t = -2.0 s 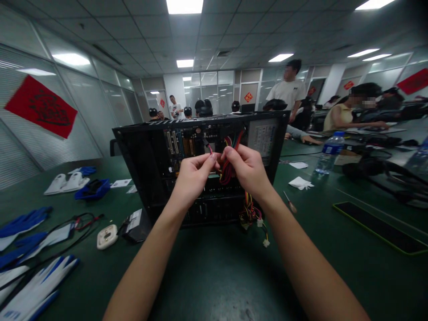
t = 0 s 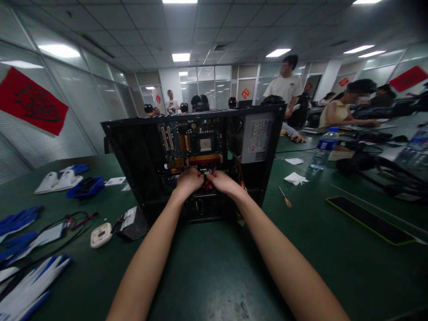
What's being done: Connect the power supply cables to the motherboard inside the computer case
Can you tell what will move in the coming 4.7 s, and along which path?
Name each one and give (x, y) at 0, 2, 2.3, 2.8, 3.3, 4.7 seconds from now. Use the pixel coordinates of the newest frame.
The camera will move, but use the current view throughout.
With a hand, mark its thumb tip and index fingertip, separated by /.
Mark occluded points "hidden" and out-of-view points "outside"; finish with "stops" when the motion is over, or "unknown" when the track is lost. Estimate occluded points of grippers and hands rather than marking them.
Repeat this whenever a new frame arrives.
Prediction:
left hand: (204, 177)/(203, 183) (202, 177)/(202, 183) (201, 176)/(202, 183) (199, 171)/(198, 174) (199, 175)/(203, 172) (202, 180)/(205, 181)
right hand: (207, 176)/(208, 184) (204, 175)/(202, 180) (203, 176)/(201, 180) (204, 177)/(208, 185) (204, 181)/(205, 187) (207, 185)/(205, 188)

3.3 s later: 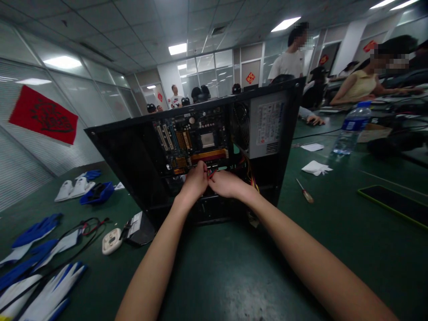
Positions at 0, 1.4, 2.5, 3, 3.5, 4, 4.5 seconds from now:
multicolored power cable bundle with black motherboard connector: (209, 175) (211, 177) (210, 170) (206, 179) (209, 186) (193, 204) (197, 185)
left hand: (203, 174)/(207, 171) (207, 179)/(210, 180) (209, 169)/(206, 173) (212, 184)/(214, 176) (211, 192)/(214, 190) (204, 199)/(217, 183) (181, 212)/(210, 193)
right hand: (209, 180)/(211, 186) (212, 185)/(211, 188) (212, 160)/(216, 170) (205, 161)/(206, 166) (226, 129)/(218, 131) (211, 146)/(207, 146) (203, 161)/(202, 163)

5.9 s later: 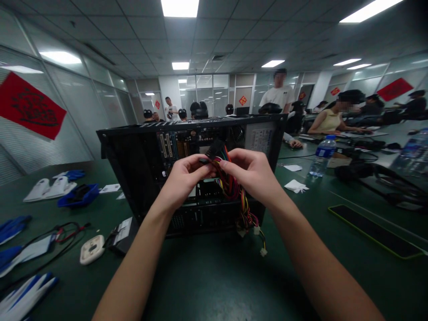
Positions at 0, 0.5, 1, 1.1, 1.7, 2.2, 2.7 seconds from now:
multicolored power cable bundle with black motherboard connector: (221, 160) (214, 166) (214, 167) (213, 167) (207, 185) (207, 188) (207, 188)
left hand: (217, 168)/(216, 162) (214, 166)/(206, 150) (221, 168)/(218, 151) (220, 169)/(217, 151) (201, 181)/(201, 192) (201, 185)/(200, 190) (202, 184)/(200, 186)
right hand: (217, 163)/(218, 168) (214, 163)/(223, 176) (213, 162)/(218, 174) (211, 163)/(218, 174) (209, 175)/(214, 184) (208, 180)/(212, 188) (208, 180)/(213, 187)

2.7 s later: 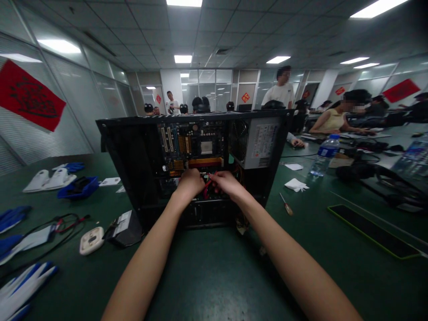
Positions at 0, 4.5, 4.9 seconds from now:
left hand: (201, 179)/(200, 181) outside (207, 184)/(201, 191)
right hand: (208, 175)/(213, 182) (207, 176)/(204, 184) (205, 180)/(209, 187)

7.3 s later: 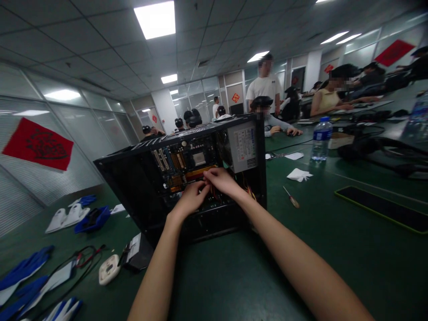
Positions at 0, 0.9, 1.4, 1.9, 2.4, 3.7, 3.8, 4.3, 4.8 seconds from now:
multicolored power cable bundle with black motherboard connector: (211, 191) (184, 209) (192, 188) (202, 178) (201, 176) (203, 179) (204, 189) (207, 193) (208, 193)
left hand: (210, 187)/(212, 188) (182, 201)/(184, 207) (178, 165)/(198, 188) (195, 181)/(197, 167) (197, 173)/(197, 160) (201, 179)/(205, 187) (198, 186)/(204, 191) (202, 193)/(204, 200) (202, 191)/(202, 196)
right hand: (204, 172)/(205, 182) (196, 174)/(194, 179) (190, 192)/(196, 198) (200, 174)/(208, 185) (198, 172)/(207, 182) (204, 170)/(206, 179) (207, 176)/(208, 183) (209, 183)/(210, 190) (208, 182)/(210, 189)

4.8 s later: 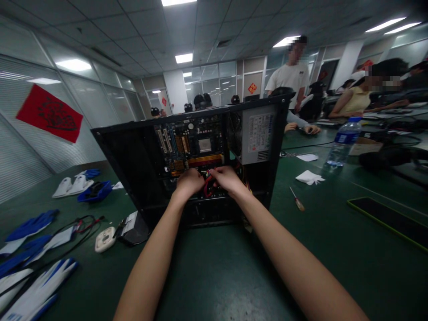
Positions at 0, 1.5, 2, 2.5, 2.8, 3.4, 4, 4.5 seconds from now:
right hand: (210, 170)/(211, 178) (210, 177)/(206, 179) (210, 177)/(207, 179) (210, 176)/(208, 178) (211, 175)/(209, 177) (210, 175)/(208, 177) (209, 175)/(208, 178) (205, 177)/(215, 189)

